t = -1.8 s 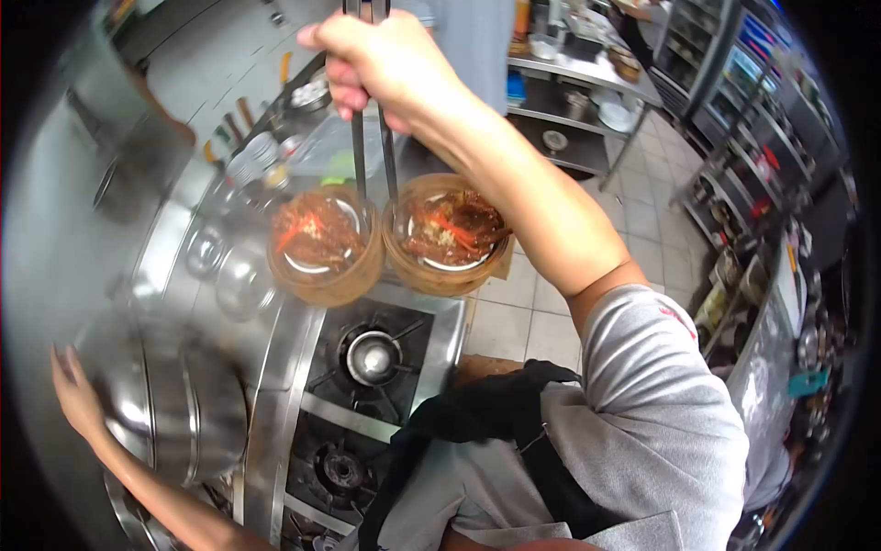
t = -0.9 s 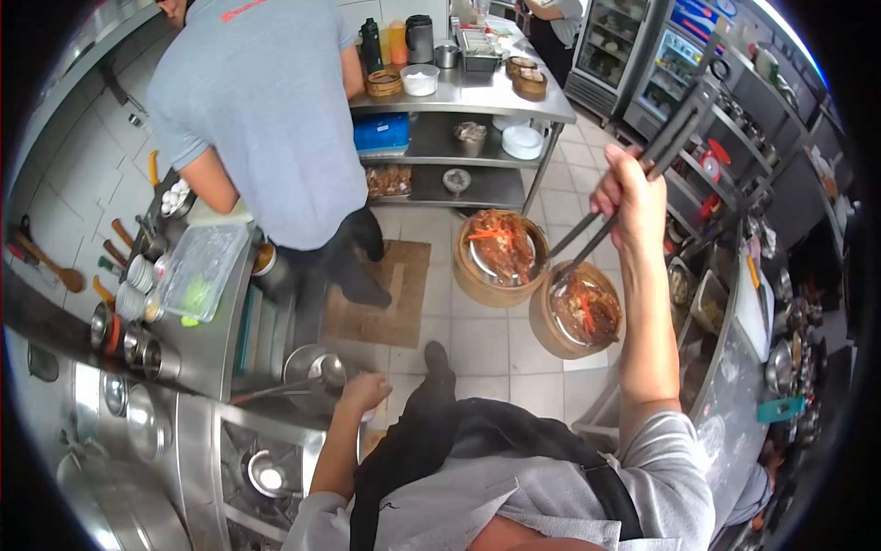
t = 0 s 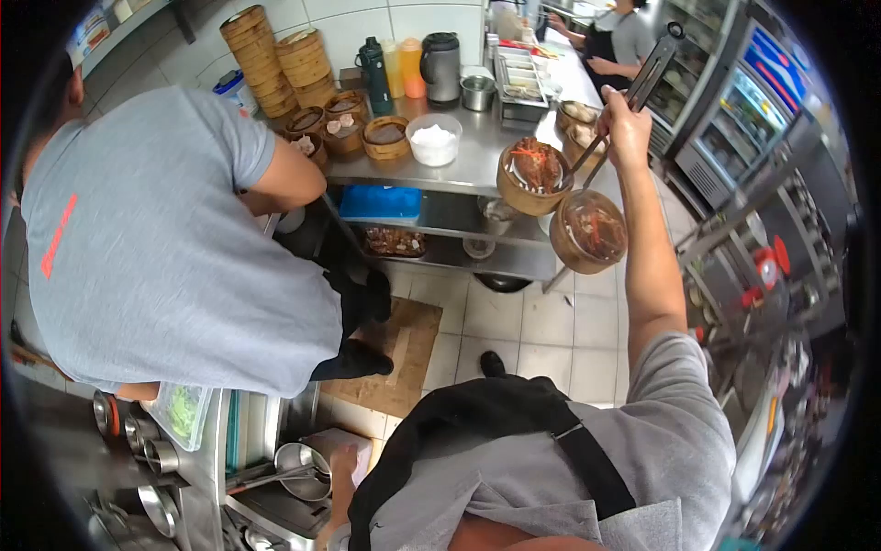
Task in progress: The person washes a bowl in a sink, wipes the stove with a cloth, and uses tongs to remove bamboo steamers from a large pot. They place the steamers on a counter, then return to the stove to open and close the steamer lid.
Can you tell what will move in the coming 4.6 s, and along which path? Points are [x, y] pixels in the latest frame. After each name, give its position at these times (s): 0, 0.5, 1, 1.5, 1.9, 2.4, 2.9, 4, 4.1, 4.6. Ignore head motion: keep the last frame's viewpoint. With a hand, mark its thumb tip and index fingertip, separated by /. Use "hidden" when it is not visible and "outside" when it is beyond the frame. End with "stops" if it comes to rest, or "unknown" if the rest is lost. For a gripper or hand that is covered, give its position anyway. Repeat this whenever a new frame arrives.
long metal tongs: [624, 107] [566, 54] [475, 150] outside outside hidden hidden hidden hidden hidden
bamboo steamer with red-brown food: [534, 175] [500, 133] [499, 136] [499, 136] hidden hidden hidden hidden hidden hidden
bamboo steamer with red-brown food: [589, 231] [549, 161] [554, 166] [554, 166] hidden hidden hidden hidden hidden hidden
left hand: [356, 442]/[353, 448] [409, 429]/[405, 434] [425, 450]/[419, 451] outside outside outside outside outside outside outside
right hand: [606, 85]/[611, 105] [543, 52]/[545, 65] [518, 186]/[508, 178] outside outside unknown

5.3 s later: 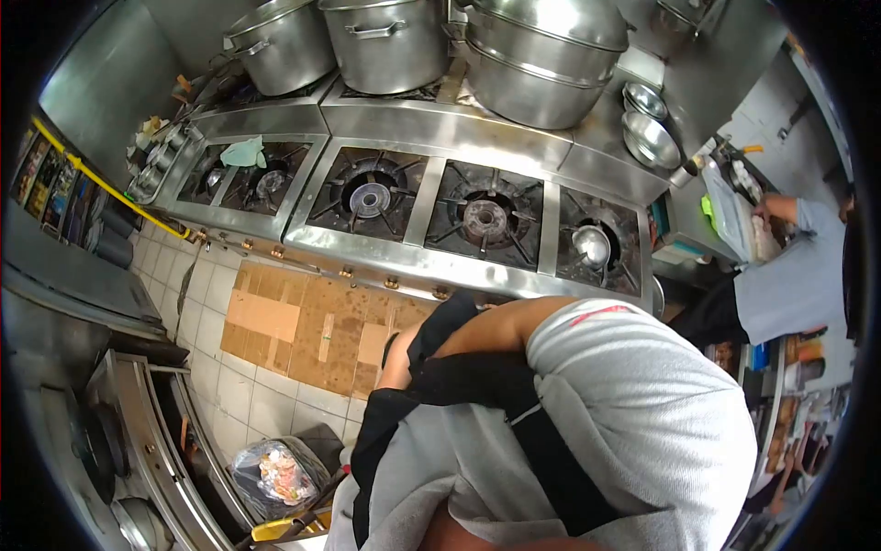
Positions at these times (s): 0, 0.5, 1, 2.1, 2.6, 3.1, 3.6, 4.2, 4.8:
domed steel steamer lid: [553, 17] [553, 17] [553, 17] [541, 6] outside outside stops
left hand: [444, 327]/[448, 311] [385, 315]/[374, 303] [433, 27]/[418, 24] outside/[430, 0] [323, 113]/[322, 129] [318, 164]/[316, 175] [379, 222]/[376, 233] [440, 357]/[437, 359] [424, 312]/[408, 314]
right hand: [411, 377]/[415, 373] [550, 249]/[544, 249] outside outside outside outside [577, 33]/[565, 20] [526, 302]/[506, 295] [518, 305]/[502, 300]

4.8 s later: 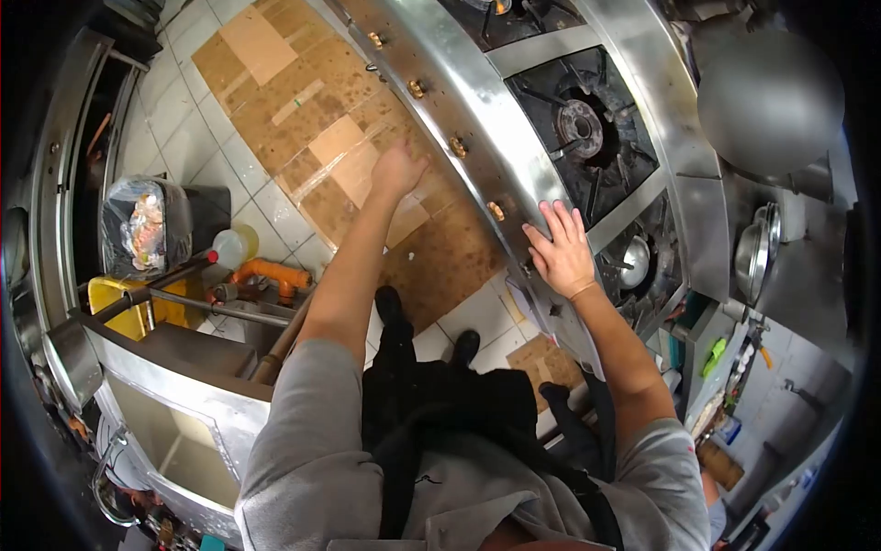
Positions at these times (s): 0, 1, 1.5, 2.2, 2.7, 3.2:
left hand: [426, 151]/[406, 137] [422, 95]/[409, 79] [418, 128]/[396, 115] [412, 376]/[399, 369] [441, 393]/[428, 381] [430, 395]/[421, 383]
right hand: [538, 247]/[530, 224] [538, 248]/[531, 227] [541, 253]/[532, 227] [539, 249]/[534, 232] [495, 359]/[495, 342] [525, 300]/[530, 304]

